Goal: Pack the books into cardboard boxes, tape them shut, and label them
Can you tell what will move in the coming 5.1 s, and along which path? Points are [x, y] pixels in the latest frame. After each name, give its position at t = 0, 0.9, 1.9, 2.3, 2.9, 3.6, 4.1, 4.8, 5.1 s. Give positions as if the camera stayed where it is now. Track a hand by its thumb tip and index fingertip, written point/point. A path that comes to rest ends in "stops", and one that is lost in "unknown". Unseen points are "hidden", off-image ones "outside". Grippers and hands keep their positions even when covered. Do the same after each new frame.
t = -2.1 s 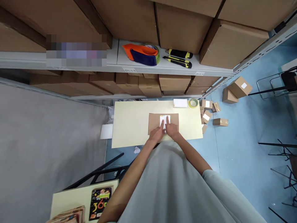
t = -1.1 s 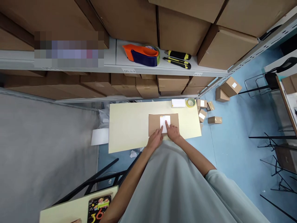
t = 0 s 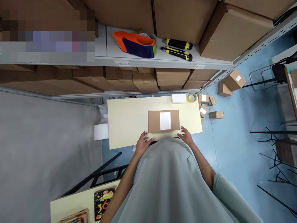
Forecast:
small taped cardboard box with white label: [164, 121] [162, 122] [163, 119] [162, 118] [162, 123] [162, 123] [161, 124] [159, 124] [158, 124]
left hand: [153, 137]/[148, 132] [147, 123]/[146, 120] [151, 132]/[148, 124] [151, 130]/[149, 126] [151, 129]/[147, 124] [157, 133]/[149, 126] [156, 137]/[150, 130] [145, 127]/[142, 125] [145, 124]/[143, 124]
right hand: [178, 134]/[180, 126] [176, 118]/[176, 117] [176, 126]/[176, 121] [176, 124]/[175, 122] [175, 124]/[175, 120] [174, 129]/[175, 122] [174, 134]/[173, 127] [174, 122]/[174, 126] [173, 119]/[173, 122]

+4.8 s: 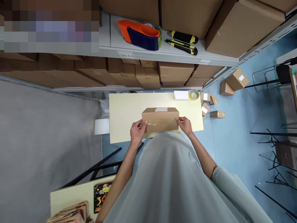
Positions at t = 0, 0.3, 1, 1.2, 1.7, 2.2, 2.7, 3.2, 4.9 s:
left hand: [146, 122]/[143, 120] [146, 119]/[144, 119] [145, 114]/[144, 119] [145, 114]/[144, 119] [145, 115]/[144, 119] stops
right hand: [176, 118]/[176, 122] [175, 115]/[175, 118] [175, 112]/[174, 113] [175, 112]/[173, 113] [175, 113]/[174, 114] [175, 113]/[174, 115] stops

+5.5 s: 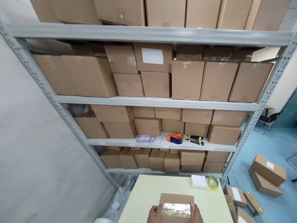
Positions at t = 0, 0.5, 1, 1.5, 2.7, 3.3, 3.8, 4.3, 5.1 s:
small taped cardboard box with white label: [176, 209] [176, 210] [177, 209] [177, 211] [177, 211] [182, 204] [186, 214] [185, 218] [185, 212]
left hand: [162, 200]/[160, 210] [162, 201]/[159, 210] [162, 200]/[160, 210] [162, 201]/[160, 211] [161, 204]/[161, 210] [169, 218]/[165, 209] [169, 212]/[169, 214] outside [170, 209]/[168, 209]
right hand: [191, 202]/[190, 204] [189, 202]/[190, 204] [190, 200]/[190, 204] [192, 202]/[191, 205] [194, 207]/[192, 209] [194, 220]/[199, 208] [200, 211]/outside outside [200, 207]/[203, 220]

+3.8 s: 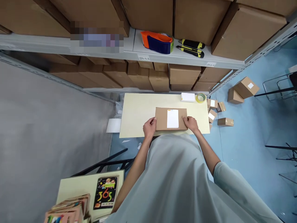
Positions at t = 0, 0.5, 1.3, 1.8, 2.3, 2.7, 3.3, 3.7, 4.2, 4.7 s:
small taped cardboard box with white label: [171, 119] [169, 121] [169, 119] [169, 119] [176, 116] [183, 116] [182, 116] [195, 120] [219, 115] [231, 110]
left hand: [156, 119]/[156, 119] [157, 125]/[156, 124] [157, 116]/[156, 116] [158, 123]/[158, 121] [165, 125]/[163, 119] [167, 121]/[165, 117] [180, 115]/[178, 113] [210, 119]/[204, 117] [234, 111]/[230, 109] [208, 118]/[204, 121]
right hand: [182, 117]/[184, 123] [181, 130]/[183, 124] [183, 115]/[184, 121] [180, 126]/[183, 117] [190, 120]/[188, 117] [198, 119]/[196, 119] [200, 119]/[197, 121] [227, 119]/[217, 118] [247, 117]/[239, 116] [226, 116]/[219, 116]

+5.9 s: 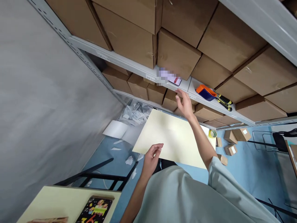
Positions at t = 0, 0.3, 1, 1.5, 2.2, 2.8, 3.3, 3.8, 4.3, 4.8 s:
black book with 365 on the cover: [95, 211] [95, 211] [95, 211] [95, 211] [97, 213] [108, 208] [142, 166] [179, 138] [183, 138] [180, 138]
left hand: [160, 147]/[161, 147] [154, 147]/[155, 147] [154, 147]/[155, 147] [127, 180]/[131, 178] outside outside [129, 186]/[129, 180] [173, 144]/[171, 140] [183, 136]/[179, 136] [180, 136]/[177, 136]
right hand: [176, 96]/[175, 88] [173, 79]/[172, 74] [173, 82]/[171, 76] [126, 145]/[117, 137] outside/[83, 218] [110, 207]/[114, 205] [151, 169]/[151, 171] [195, 145]/[189, 139] [199, 143]/[193, 137] [195, 143]/[189, 138]

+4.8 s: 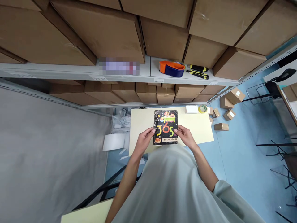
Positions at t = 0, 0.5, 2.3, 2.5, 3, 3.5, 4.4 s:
black book with 365 on the cover: [165, 128] [169, 133] [173, 135] [170, 132] [163, 126] [168, 134] [166, 128]
left hand: [156, 130]/[158, 128] [157, 132]/[159, 131] [165, 131]/[162, 135] [163, 130]/[160, 132] [167, 132]/[160, 134] [156, 134]/[152, 132] [165, 134]/[163, 133]
right hand: [175, 130]/[170, 126] [178, 127]/[175, 125] [177, 127]/[173, 132] [177, 128]/[175, 131] [163, 141]/[163, 132] [175, 134]/[172, 134] [164, 133]/[166, 128]

